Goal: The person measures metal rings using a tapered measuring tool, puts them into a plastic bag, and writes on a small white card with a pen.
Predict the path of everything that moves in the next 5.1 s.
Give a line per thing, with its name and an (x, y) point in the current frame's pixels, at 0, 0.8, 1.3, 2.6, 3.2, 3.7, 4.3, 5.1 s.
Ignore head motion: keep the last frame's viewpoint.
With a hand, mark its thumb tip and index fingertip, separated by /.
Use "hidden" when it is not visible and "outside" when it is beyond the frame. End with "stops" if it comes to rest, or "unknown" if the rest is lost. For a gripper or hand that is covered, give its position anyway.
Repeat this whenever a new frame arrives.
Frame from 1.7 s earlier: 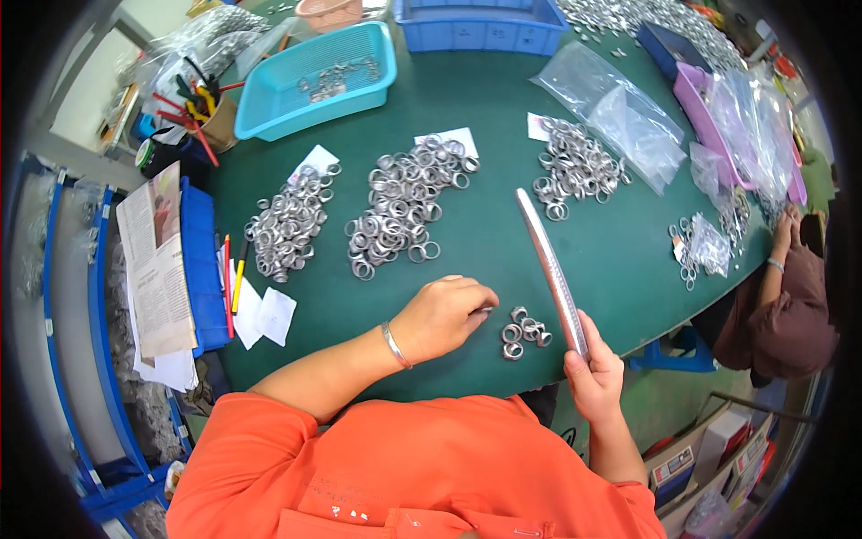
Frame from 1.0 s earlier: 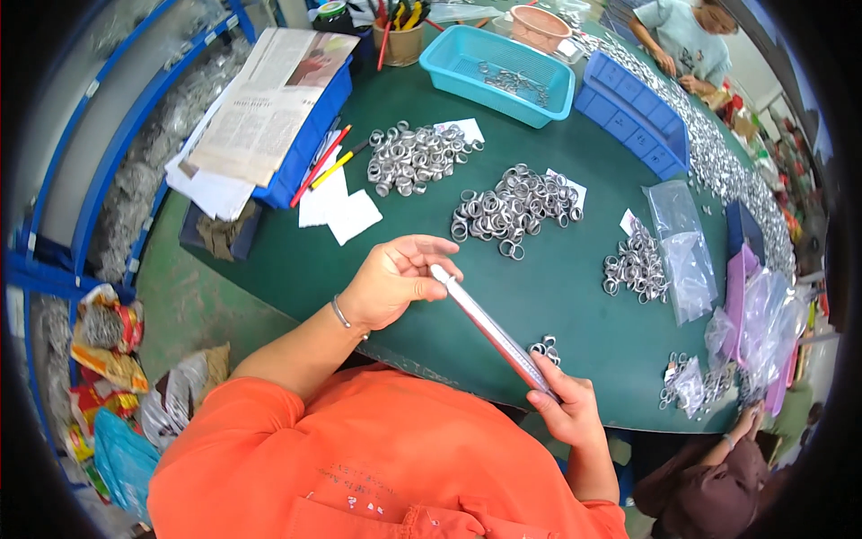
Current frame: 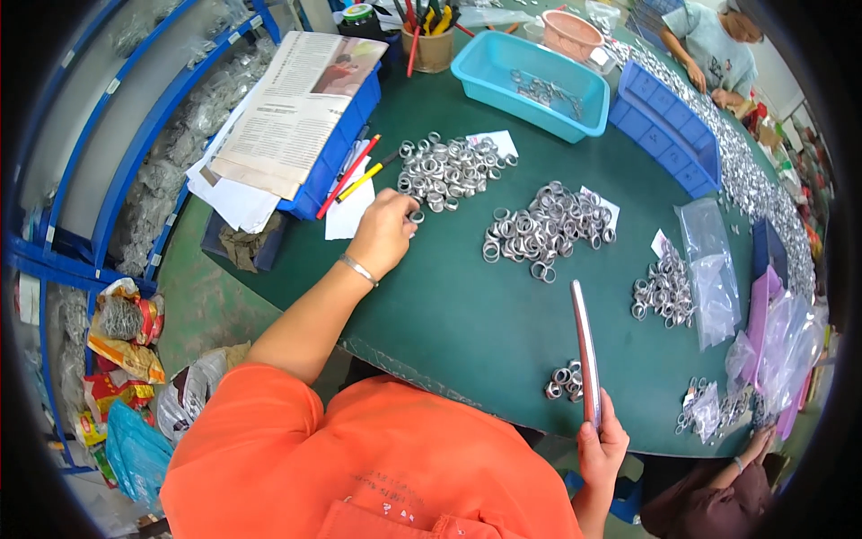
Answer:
tapered metal ring sizing stick: (587, 357) (596, 351) (530, 358) (655, 391) (595, 356) (529, 352) (578, 359) (580, 358)
silver metal ring: hidden (551, 339) (505, 284) (635, 293) hidden hidden hidden hidden
silver metal ring: hidden hidden hidden hidden (539, 346) (524, 317) (414, 199) hidden
silver metal ring: hidden (551, 365) (551, 365) (551, 365) (551, 365) (551, 365) (551, 365) (542, 315)
left hand: (411, 226)/(414, 208) (542, 343)/(544, 340) (494, 290)/(508, 275) (632, 305)/(636, 289) (534, 342)/(539, 338) (507, 334)/(528, 306) (421, 210)/(417, 192) (534, 318)/(540, 314)
right hand: (583, 424)/(599, 394) (580, 421)/(598, 391) (543, 420)/(562, 383) (625, 440)/(635, 419) (579, 420)/(594, 392) (539, 419)/(560, 383) (572, 428)/(584, 397) (569, 424)/(586, 395)

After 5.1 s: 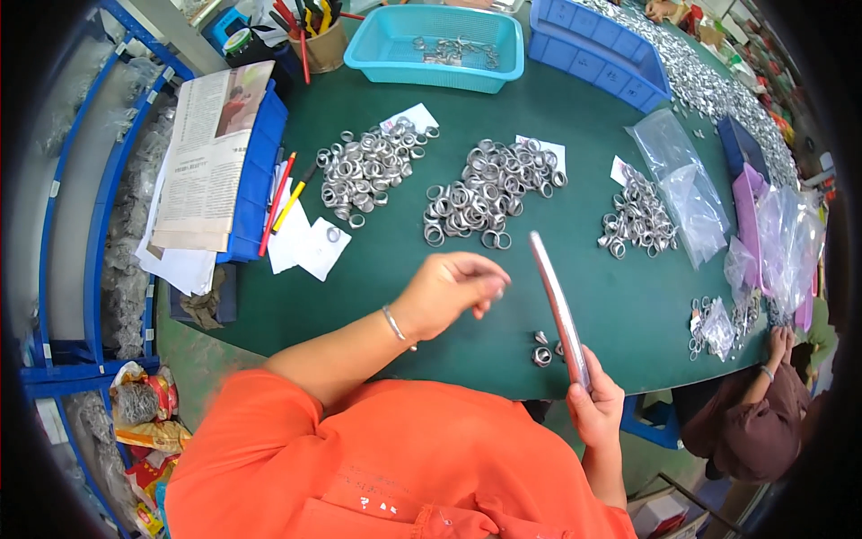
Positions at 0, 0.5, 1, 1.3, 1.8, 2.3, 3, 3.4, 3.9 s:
tapered metal ring sizing stick: (562, 314) (489, 321) (537, 318) (581, 300) (572, 304) (489, 318) (538, 310) (606, 274) (539, 303)
silver metal ring: (497, 290) (464, 291) (328, 209) (326, 209) (321, 208) (321, 208) hidden hidden hidden
silver metal ring: (540, 337) (540, 337) (540, 337) (540, 337) (526, 279) (471, 290) (350, 211) hidden hidden
silver metal ring: hidden hidden hidden (541, 354) (541, 354) (541, 354) (541, 354) (542, 352) (474, 255)
left hand: (495, 291)/(501, 284) (458, 309)/(468, 284) (340, 217)/(332, 197) (361, 214)/(360, 206) (518, 283)/(521, 282) (467, 311)/(475, 283) (359, 217)/(349, 197) (531, 362)/(531, 349) (464, 252)/(477, 239)
right hand: (569, 385)/(580, 350) (529, 387)/(534, 342) (565, 385)/(568, 348) (590, 373)/(596, 337) (581, 381)/(592, 344) (533, 386)/(539, 342) (567, 380)/(568, 345) (603, 356)/(612, 318) (559, 377)/(568, 337)

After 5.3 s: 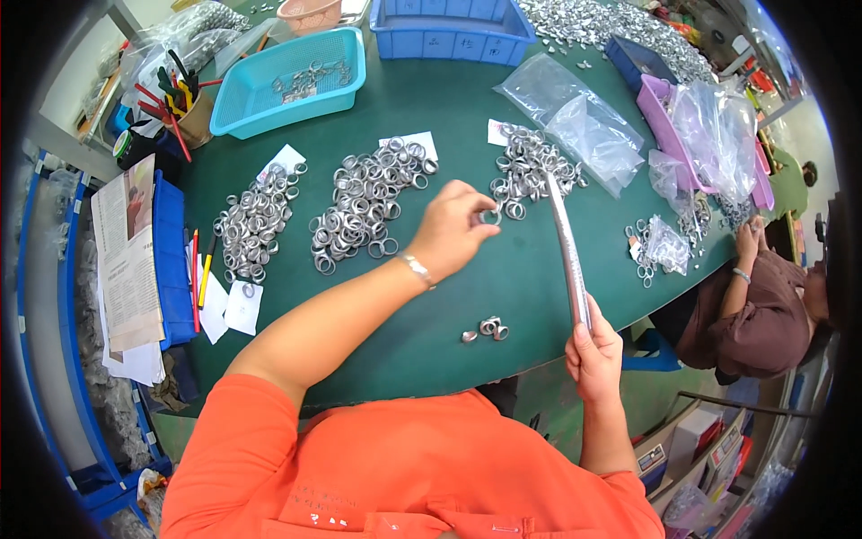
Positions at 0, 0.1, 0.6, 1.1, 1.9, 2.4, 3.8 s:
tapered metal ring sizing stick: (570, 256) (579, 254) (544, 254) (454, 318) (414, 325) (497, 271) (468, 310)
silver metal ring: (486, 327) (486, 327) (481, 325) (381, 263) (328, 299) hidden hidden
silver metal ring: (469, 336) (469, 336) (469, 336) (469, 336) (469, 336) (469, 336) (261, 256)
left hand: (488, 228)/(489, 206) (502, 219)/(504, 199) (483, 324)/(481, 314) (373, 271)/(369, 255) (325, 301)/(334, 292) (287, 261)/(282, 257) (263, 256)/(268, 249)
right hand: (575, 326)/(576, 293) (581, 323)/(583, 292) (556, 328)/(558, 292) (501, 368)/(500, 326) (485, 375)/(470, 337) (530, 341)/(532, 299) (516, 366)/(507, 328)

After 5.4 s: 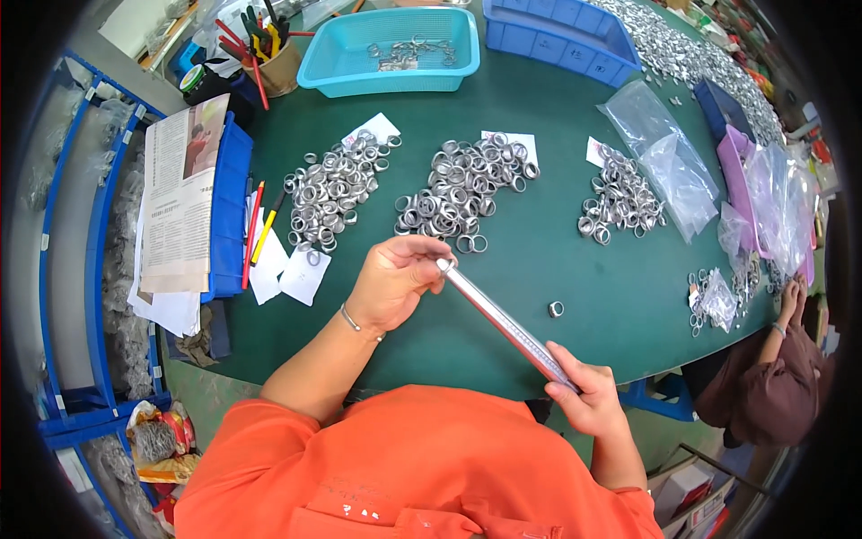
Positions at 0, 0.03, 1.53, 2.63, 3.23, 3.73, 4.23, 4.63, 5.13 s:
tapered metal ring sizing stick: (510, 326) (509, 327) (614, 288) (505, 325) (652, 283) (722, 279) (709, 265) (702, 270) (702, 284)
small clear plastic bag: (677, 183) (677, 183) (677, 183) (677, 183) (677, 183) (677, 183) (677, 183) (677, 183) (707, 183)
silver metal ring: (555, 309) (555, 309) (565, 309) (483, 298) (311, 210) hidden hidden hidden hidden
left hand: (436, 270)/(444, 248) (438, 275)/(447, 252) (552, 315)/(564, 304) (475, 319)/(484, 288) (321, 218)/(308, 198) (299, 219)/(296, 210) (297, 235)/(295, 228) (313, 234)/(310, 226) (314, 257)/(313, 251)
right hand: (552, 386)/(556, 344) (551, 386)/(555, 344) (608, 364)/(621, 330) (547, 384)/(553, 342) (636, 350)/(632, 334) (695, 316)/(718, 295) (688, 297)/(703, 274) (684, 298)/(703, 273) (723, 200)/(723, 187)

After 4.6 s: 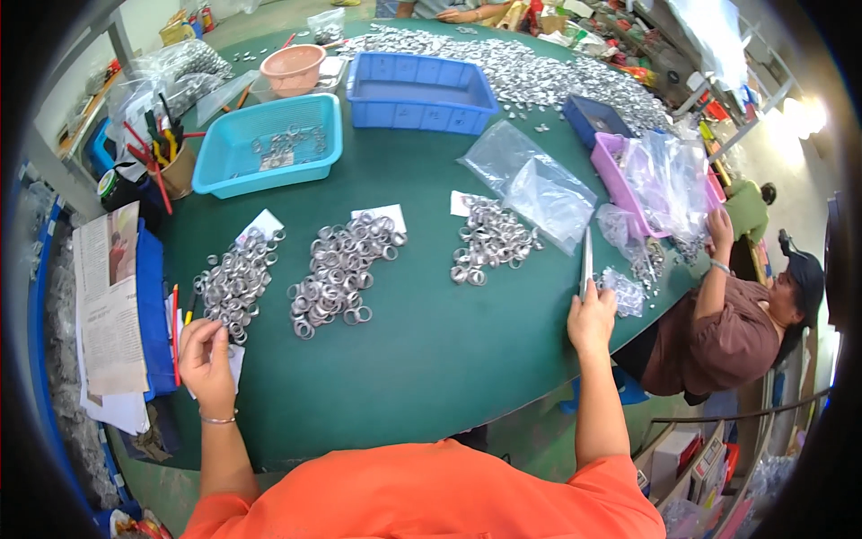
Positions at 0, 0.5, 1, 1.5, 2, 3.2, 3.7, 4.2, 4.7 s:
small clear plastic bag: (550, 201) (567, 196) (392, 302) (416, 340) (418, 378) (439, 412) (464, 408) (451, 407) (450, 405)
small bunch of silver rings: hidden hidden hidden hidden hidden (499, 305) (504, 309) (500, 329) (454, 396)
left hand: (219, 332)/(215, 325) (225, 352)/(222, 346) (341, 303)/(342, 295) (369, 329)/(371, 312) (404, 355)/(407, 329) (424, 444)/(412, 403) (429, 418)/(437, 409) (439, 418)/(434, 408) (436, 417)/(434, 407)
right hand: (579, 301)/(592, 273) (591, 203)/(588, 193) (413, 353)/(427, 341) (469, 350)/(470, 331) (448, 419)/(438, 397) (484, 365)/(471, 346) (501, 310)/(504, 300) (502, 332)/(494, 311) (490, 351)/(484, 341)

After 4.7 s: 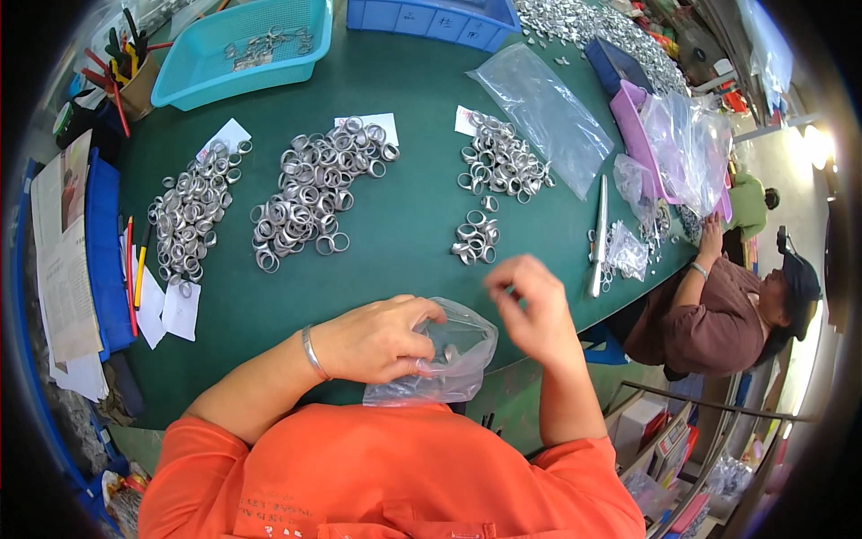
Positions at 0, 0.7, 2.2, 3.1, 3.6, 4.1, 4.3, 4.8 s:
small bunch of silver rings: (470, 251) (474, 251) (443, 326) (442, 338) (441, 340) hidden hidden hidden
small bunch of silver rings: hidden hidden (485, 230) (495, 233) (458, 272) (439, 334) (437, 339) (433, 328)
silver metal ring: hidden hidden hidden hidden (486, 203) (486, 203) (489, 204) (467, 249)
right hand: (492, 297)/(487, 286) (493, 257)/(497, 247) (468, 321)/(467, 314) (484, 244)/(483, 229) (461, 279)/(470, 264) (477, 329)/(470, 321) (490, 214)/(495, 198) (479, 244)/(481, 236)

